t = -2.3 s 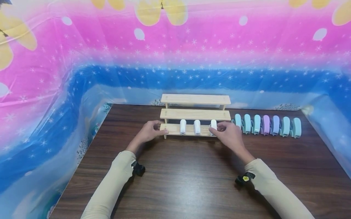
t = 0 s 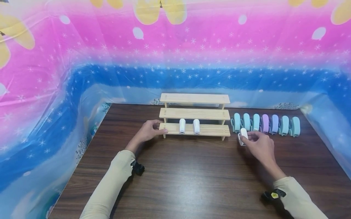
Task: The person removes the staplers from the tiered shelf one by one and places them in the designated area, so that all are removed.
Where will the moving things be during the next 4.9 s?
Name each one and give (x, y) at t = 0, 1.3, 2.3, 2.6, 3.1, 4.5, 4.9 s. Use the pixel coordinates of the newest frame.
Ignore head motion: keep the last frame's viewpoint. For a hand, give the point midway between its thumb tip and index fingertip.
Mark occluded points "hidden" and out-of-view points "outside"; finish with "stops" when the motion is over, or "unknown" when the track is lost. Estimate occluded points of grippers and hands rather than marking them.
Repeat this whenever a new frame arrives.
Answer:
white mini stapler: (196, 127) (196, 127) (196, 127) (196, 127) (196, 126) (204, 126) (216, 126)
right hand: (236, 134) (238, 132) (201, 121) (195, 123) (190, 124) (197, 124) (209, 124)

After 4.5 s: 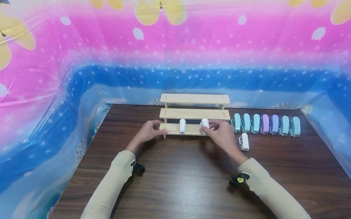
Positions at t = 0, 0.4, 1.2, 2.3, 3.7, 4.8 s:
white mini stapler: (205, 126) (216, 126) (251, 131) (255, 142) stops
right hand: (198, 124) (209, 124) (243, 129) (247, 139) (241, 125) (202, 120)

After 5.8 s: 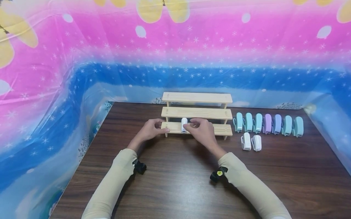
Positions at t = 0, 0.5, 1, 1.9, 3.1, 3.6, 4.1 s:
white mini stapler: (184, 125) (184, 125) (184, 125) (199, 124) (239, 122) (256, 125) (266, 131)
right hand: (182, 122) (179, 122) (179, 123) (194, 121) (232, 118) (247, 122) (258, 127)

